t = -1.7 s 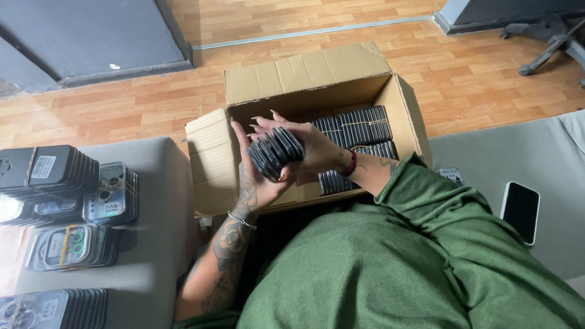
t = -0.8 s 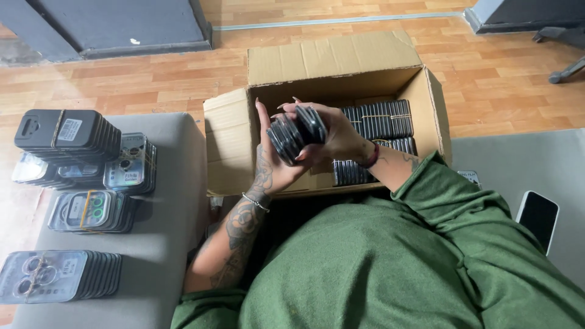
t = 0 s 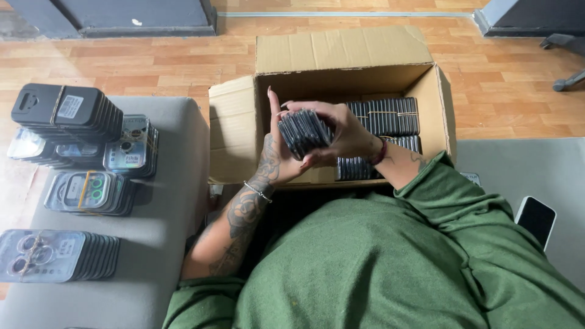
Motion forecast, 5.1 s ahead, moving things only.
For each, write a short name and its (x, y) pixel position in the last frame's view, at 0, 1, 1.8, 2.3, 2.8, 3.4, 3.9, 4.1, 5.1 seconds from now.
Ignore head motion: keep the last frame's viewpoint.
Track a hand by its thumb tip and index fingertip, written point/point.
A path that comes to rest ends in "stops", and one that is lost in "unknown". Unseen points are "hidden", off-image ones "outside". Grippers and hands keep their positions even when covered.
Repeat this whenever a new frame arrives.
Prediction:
stack of black packaged camera lens protectors: (304, 133) (343, 73) (353, 69) (321, 97) (308, 118) (303, 128) (302, 127) (299, 129) (292, 127)
left hand: (311, 148)/(273, 98) (316, 145)/(255, 96) (288, 121)/(256, 100) (322, 152)/(298, 106) (327, 151)/(306, 112) (316, 153)/(300, 123) (318, 153)/(298, 114) (324, 156)/(303, 114) (323, 147)/(302, 107)
right hand: (306, 154)/(299, 92) (335, 83)/(331, 40) (351, 54)/(346, 48) (303, 117)/(301, 78) (299, 141)/(294, 91) (297, 154)/(290, 108) (297, 150)/(294, 107) (298, 154)/(291, 109) (332, 101)/(316, 69)

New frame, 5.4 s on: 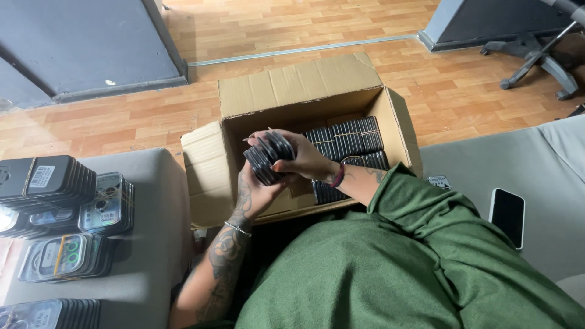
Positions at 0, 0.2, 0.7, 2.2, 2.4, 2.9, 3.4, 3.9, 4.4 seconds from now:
stack of black packaged camera lens protectors: (269, 156) (265, 158) (267, 161) (275, 148) (271, 151) (278, 143) (294, 124) (252, 158) (253, 157)
left hand: (295, 182)/(271, 151) (298, 175)/(273, 147) (303, 178)/(281, 152) (275, 167)/(243, 137) (289, 179)/(233, 138) (293, 181)/(241, 135) (293, 175)/(241, 134) (238, 142)/(264, 142) (225, 132)/(255, 139)
right hand: (272, 172)/(256, 137) (305, 126)/(270, 107) (295, 144)/(264, 113) (273, 170)/(259, 129) (264, 179)/(252, 138) (267, 170)/(256, 131) (281, 147)/(271, 108) (293, 136)/(277, 96) (285, 142)/(263, 102)

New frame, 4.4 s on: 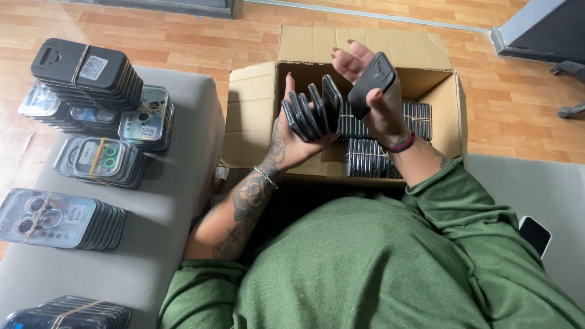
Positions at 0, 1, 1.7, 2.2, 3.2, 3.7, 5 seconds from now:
stack of black packaged camera lens protectors: (313, 111) (330, 112) (358, 88) (362, 91) (303, 116) (295, 112) (311, 109)
single packaged camera lens protector: hidden hidden hidden hidden (344, 164) (327, 149) (372, 91)
left hand: (286, 76)/(320, 92) (340, 155)/(288, 80) (305, 105)/(326, 89) (342, 145)/(289, 84) (294, 96)/(303, 87) (333, 141)/(321, 104) (341, 132)/(327, 101)
right hand: (363, 103)/(345, 52) (315, 143)/(322, 96) (336, 125)/(341, 67) (350, 112)/(355, 54) (352, 113)/(335, 54) (333, 163)/(328, 151) (375, 91)/(361, 38)

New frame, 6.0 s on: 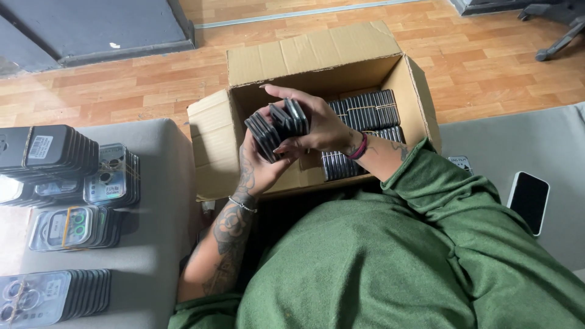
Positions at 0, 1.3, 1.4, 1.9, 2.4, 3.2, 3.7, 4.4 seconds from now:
stack of black packaged camera lens protectors: (277, 128) (289, 119) (296, 114) (294, 109) (296, 99) (271, 133) (272, 135) (266, 138)
left hand: (294, 152)/(272, 121) (301, 159)/(266, 110) (299, 157)/(266, 110) (303, 158)/(265, 107) (299, 160)/(269, 112) (292, 156)/(271, 126) (295, 161)/(272, 128) (288, 154)/(272, 133)
right hand: (278, 154)/(266, 89) (278, 151)/(270, 90) (279, 137)/(275, 80) (281, 143)/(271, 79) (282, 133)/(268, 82) (273, 168)/(252, 94) (275, 162)/(259, 88) (273, 168)/(254, 98)

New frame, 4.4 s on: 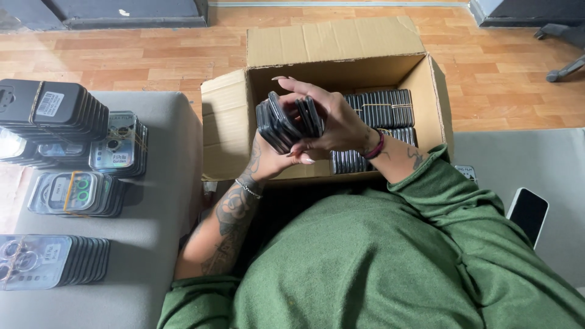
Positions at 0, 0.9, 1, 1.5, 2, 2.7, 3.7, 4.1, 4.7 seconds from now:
stack of black packaged camera lens protectors: (288, 122) (290, 120) (291, 119) (302, 124) (297, 129) (285, 123) (325, 98) (308, 109) (324, 102)
left hand: (307, 142)/(294, 118) (309, 135)/(311, 110) (318, 146)/(307, 115) (314, 154)/(306, 139) (313, 155)/(301, 131) (320, 145)/(308, 120) (319, 145)/(308, 116) (320, 155)/(309, 118) (321, 154)/(306, 113)
right hand: (293, 154)/(282, 79) (314, 109)/(308, 51) (295, 134)/(290, 66) (297, 145)/(289, 89) (291, 160)/(286, 93) (336, 103)/(317, 42) (316, 121)/(302, 72) (299, 142)/(290, 84) (301, 131)/(300, 78)

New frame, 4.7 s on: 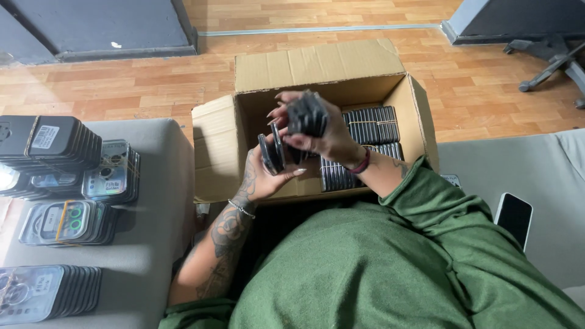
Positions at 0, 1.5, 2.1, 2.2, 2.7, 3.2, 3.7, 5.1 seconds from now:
stack of black packaged camera lens protectors: (303, 121) (300, 133) (307, 116) (289, 144) (317, 104) (303, 119) (272, 144) (275, 141)
left hand: (305, 169)/(288, 132) (298, 175)/(226, 102) (304, 174)/(254, 105) (305, 179)/(267, 113) (305, 163)/(289, 124) (303, 163)/(287, 133) (305, 160)/(289, 132) (274, 145)/(284, 130)
right hand: (283, 149)/(278, 100) (283, 153)/(285, 97) (293, 132)/(291, 87) (285, 160)/(280, 105) (305, 111)/(303, 72) (292, 134)/(286, 90) (301, 123)/(293, 78) (318, 143)/(323, 58)

